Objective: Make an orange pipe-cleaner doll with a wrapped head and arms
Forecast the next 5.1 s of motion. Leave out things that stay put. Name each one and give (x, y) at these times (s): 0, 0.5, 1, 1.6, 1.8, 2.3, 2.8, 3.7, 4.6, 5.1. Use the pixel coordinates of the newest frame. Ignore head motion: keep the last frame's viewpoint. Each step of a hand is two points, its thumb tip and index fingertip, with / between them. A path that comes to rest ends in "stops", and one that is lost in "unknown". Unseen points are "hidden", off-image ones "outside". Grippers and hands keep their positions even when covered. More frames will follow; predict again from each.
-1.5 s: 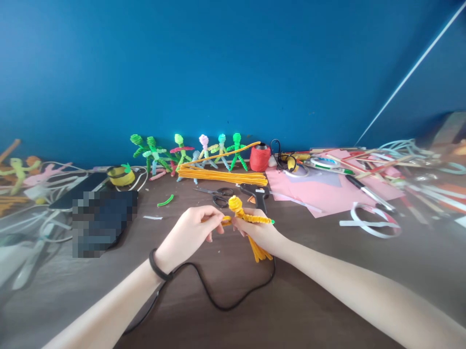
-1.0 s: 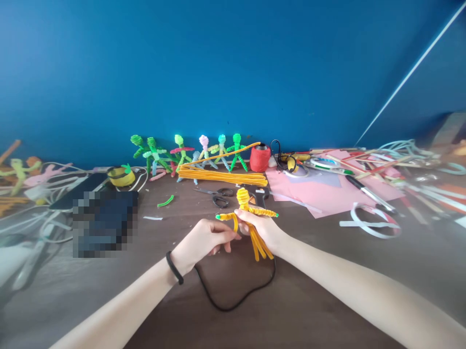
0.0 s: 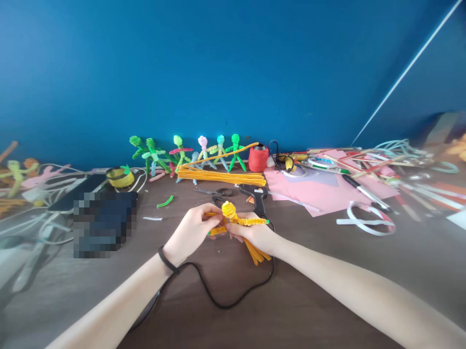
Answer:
orange pipe-cleaner doll: (237, 227) (237, 223) (235, 230) (232, 235) (233, 233) (237, 227) (240, 223) (242, 217) (237, 225) (237, 225)
left hand: (223, 218)/(226, 219) (229, 224)/(228, 216) (228, 227)/(225, 228) (227, 231)/(224, 231) (223, 222)/(221, 224) (225, 215)/(222, 215) (223, 213)/(228, 219) (232, 223)/(229, 223) (228, 222)/(227, 225) (226, 222)/(227, 211)
right hand: (227, 226)/(234, 238) (231, 217)/(233, 226) (227, 229)/(232, 236) (226, 239)/(230, 242) (227, 235)/(231, 239) (230, 224)/(235, 231) (231, 217)/(237, 227) (235, 210)/(238, 219) (230, 222)/(233, 230) (230, 221)/(229, 226)

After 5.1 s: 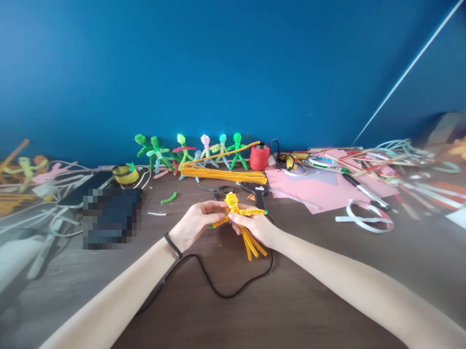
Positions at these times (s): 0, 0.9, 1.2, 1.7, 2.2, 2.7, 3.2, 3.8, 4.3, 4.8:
left hand: (227, 216)/(228, 207) (222, 213)/(227, 202) (219, 213)/(224, 205) (224, 211)/(226, 211) (229, 220)/(228, 227) (228, 217)/(228, 216) (224, 213)/(224, 213) stops
right hand: (231, 215)/(230, 221) (233, 211)/(234, 213) (233, 209)/(235, 213) (233, 209)/(234, 212) (230, 213)/(233, 218) (230, 211)/(232, 217) (231, 211)/(234, 215) (230, 212)/(233, 217) stops

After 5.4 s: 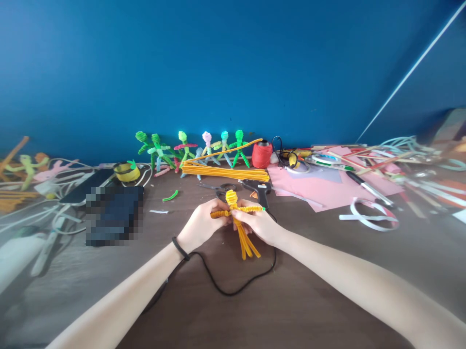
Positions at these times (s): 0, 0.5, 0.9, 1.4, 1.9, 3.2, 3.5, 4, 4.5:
left hand: (229, 219)/(229, 214) (231, 213)/(228, 207) (229, 210)/(223, 205) (227, 211)/(232, 213) (234, 216)/(231, 217) (226, 219)/(223, 228) (230, 217)/(230, 227) (227, 215)/(234, 220) (226, 217)/(230, 214)

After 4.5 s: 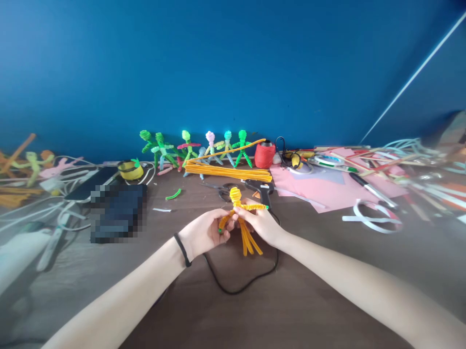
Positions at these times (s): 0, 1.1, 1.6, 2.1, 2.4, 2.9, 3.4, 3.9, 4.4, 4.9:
left hand: (230, 216)/(234, 213) (231, 214)/(231, 209) (233, 212)/(234, 209) (231, 215)/(234, 211) (232, 209)/(234, 212) (235, 217)/(234, 216) (229, 217)/(231, 214) (232, 218)/(232, 226) (228, 217)/(230, 216) (226, 214)/(225, 220)

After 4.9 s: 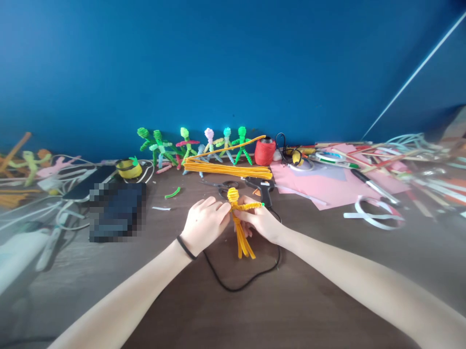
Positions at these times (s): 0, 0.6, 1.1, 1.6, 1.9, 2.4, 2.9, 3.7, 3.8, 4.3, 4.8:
left hand: (226, 212)/(225, 218) (234, 217)/(230, 225) (230, 207)/(230, 222) (232, 210)/(231, 219) (233, 210)/(232, 217) (231, 210)/(233, 215) (225, 212)/(231, 213) (234, 203)/(231, 206) (234, 204)/(231, 206) (232, 210)/(234, 210) (230, 212)/(234, 217)
right hand: (234, 212)/(239, 212) (233, 212)/(238, 213) (232, 213)/(236, 213) (233, 213)/(236, 213) (233, 213)/(235, 212) (238, 214)/(233, 208) (242, 217)/(234, 209) (238, 207)/(235, 205) stops

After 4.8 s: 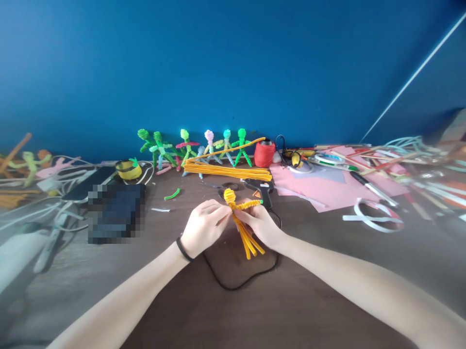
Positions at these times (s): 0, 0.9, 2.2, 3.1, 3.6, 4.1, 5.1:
orange pipe-cleaner doll: (235, 213) (233, 211) (228, 207) (219, 202) (220, 205) (220, 205) (222, 201)
left hand: (229, 214)/(233, 219) (227, 210)/(228, 207) (233, 212)/(234, 207) (219, 204)/(219, 193) (219, 204)/(215, 200) (220, 203)/(216, 199) (212, 195)/(209, 198)
right hand: (234, 211)/(237, 213) (236, 205)/(234, 206) (239, 202)/(233, 207) (236, 206)/(231, 202) (234, 209)/(232, 206) (233, 209)/(233, 206) (240, 201)/(246, 202)

